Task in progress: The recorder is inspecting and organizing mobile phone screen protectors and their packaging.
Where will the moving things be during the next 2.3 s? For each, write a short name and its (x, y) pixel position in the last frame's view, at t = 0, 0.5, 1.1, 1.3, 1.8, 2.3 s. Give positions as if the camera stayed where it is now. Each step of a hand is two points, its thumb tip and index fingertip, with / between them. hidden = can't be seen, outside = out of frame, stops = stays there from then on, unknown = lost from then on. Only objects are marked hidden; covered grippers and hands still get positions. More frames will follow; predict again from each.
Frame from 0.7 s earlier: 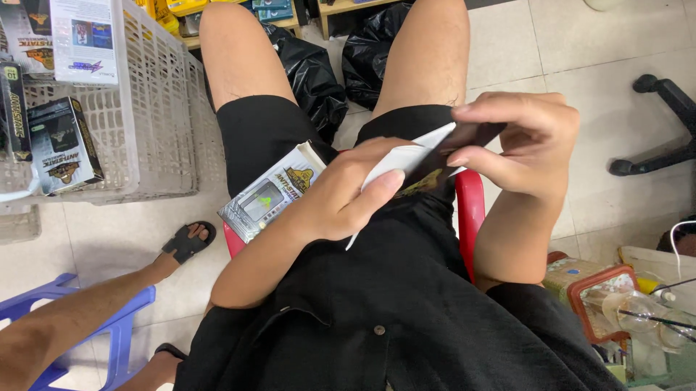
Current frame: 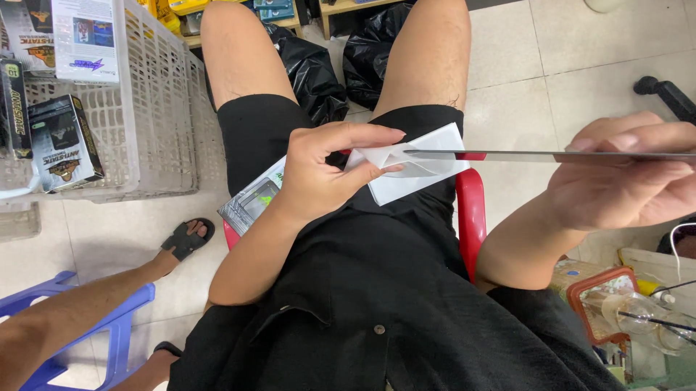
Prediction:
black glass screen protector: (555, 157) (522, 132) (424, 141) hidden hidden hidden
white protective sleeve: (375, 161) (356, 165) (363, 154) (365, 149) (398, 123) (366, 144)
silver screen protector box with gold logo: (256, 201) (256, 201) (256, 201) (256, 201) (256, 201) (300, 173)
left hand: (388, 162)/(392, 136) (379, 156)/(381, 129) (381, 151)/(380, 130) (371, 139)/(365, 117) (344, 172)/(327, 118) (326, 198)/(305, 144)
right hand: (677, 170)/(648, 159) (585, 131)/(634, 109) (457, 132)/(492, 119) (392, 153)/(402, 133) (423, 128)/(437, 108) (403, 145)/(422, 129)

